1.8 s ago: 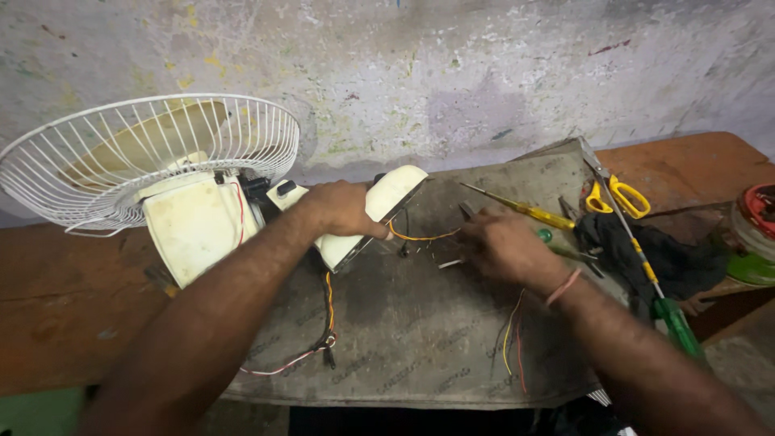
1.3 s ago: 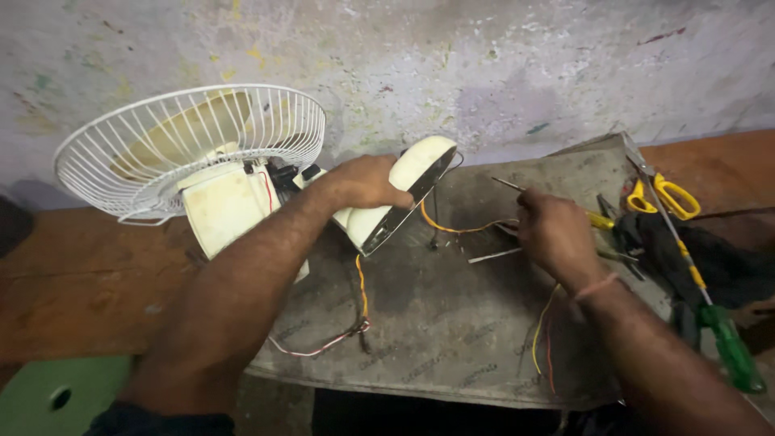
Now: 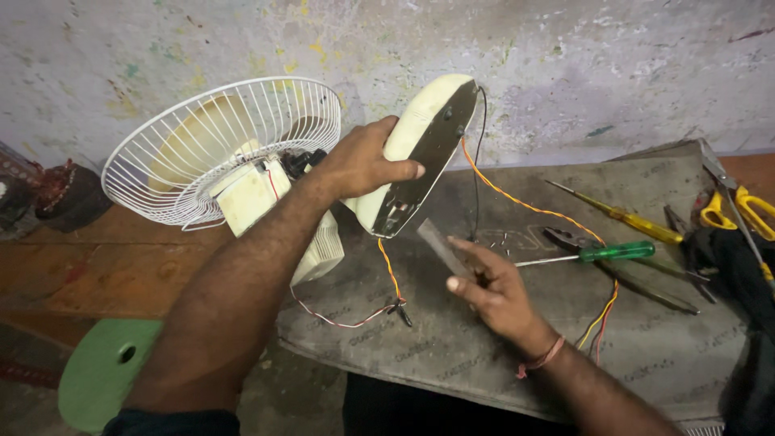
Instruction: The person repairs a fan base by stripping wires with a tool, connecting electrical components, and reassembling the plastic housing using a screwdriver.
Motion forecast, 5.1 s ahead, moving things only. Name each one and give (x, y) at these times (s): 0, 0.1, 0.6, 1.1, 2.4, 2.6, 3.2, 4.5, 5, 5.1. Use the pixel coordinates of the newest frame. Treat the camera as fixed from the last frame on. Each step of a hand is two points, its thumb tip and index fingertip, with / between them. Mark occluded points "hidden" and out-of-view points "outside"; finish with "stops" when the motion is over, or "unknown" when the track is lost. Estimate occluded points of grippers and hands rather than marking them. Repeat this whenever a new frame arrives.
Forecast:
flat metal file: (449, 256) (473, 260) (418, 262) (414, 265) (414, 267) (413, 266) (420, 254) (414, 248) stops
right hand: (453, 286)/(452, 245) (461, 279)/(458, 243) (420, 281)/(416, 246) (414, 278)/(411, 247) (413, 280)/(412, 249) (413, 281)/(412, 251) (419, 260)/(411, 241) (426, 273)/(426, 259) (416, 251)/(426, 248) (416, 252)/(424, 247)

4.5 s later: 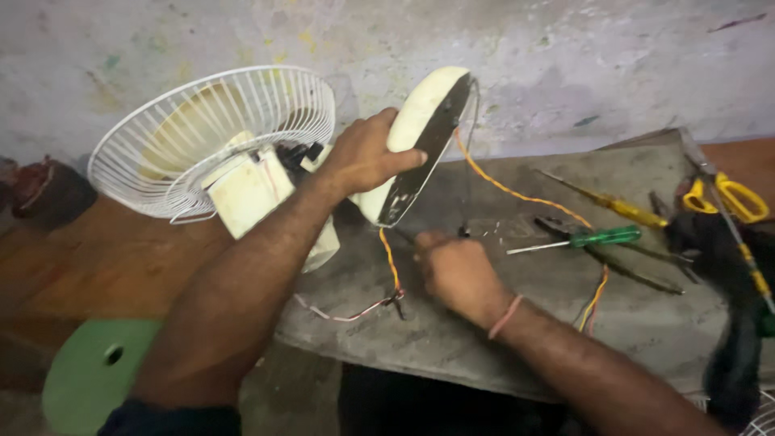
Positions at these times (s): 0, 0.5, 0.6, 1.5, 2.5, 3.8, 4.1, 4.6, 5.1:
right hand: (424, 264)/(424, 251) (415, 243)/(424, 239) (414, 244)/(422, 238) (412, 253)/(413, 241) (409, 257)/(414, 257) (418, 260)/(413, 235) (419, 263)/(414, 240) (413, 265)/(409, 239) (412, 265)/(408, 241)

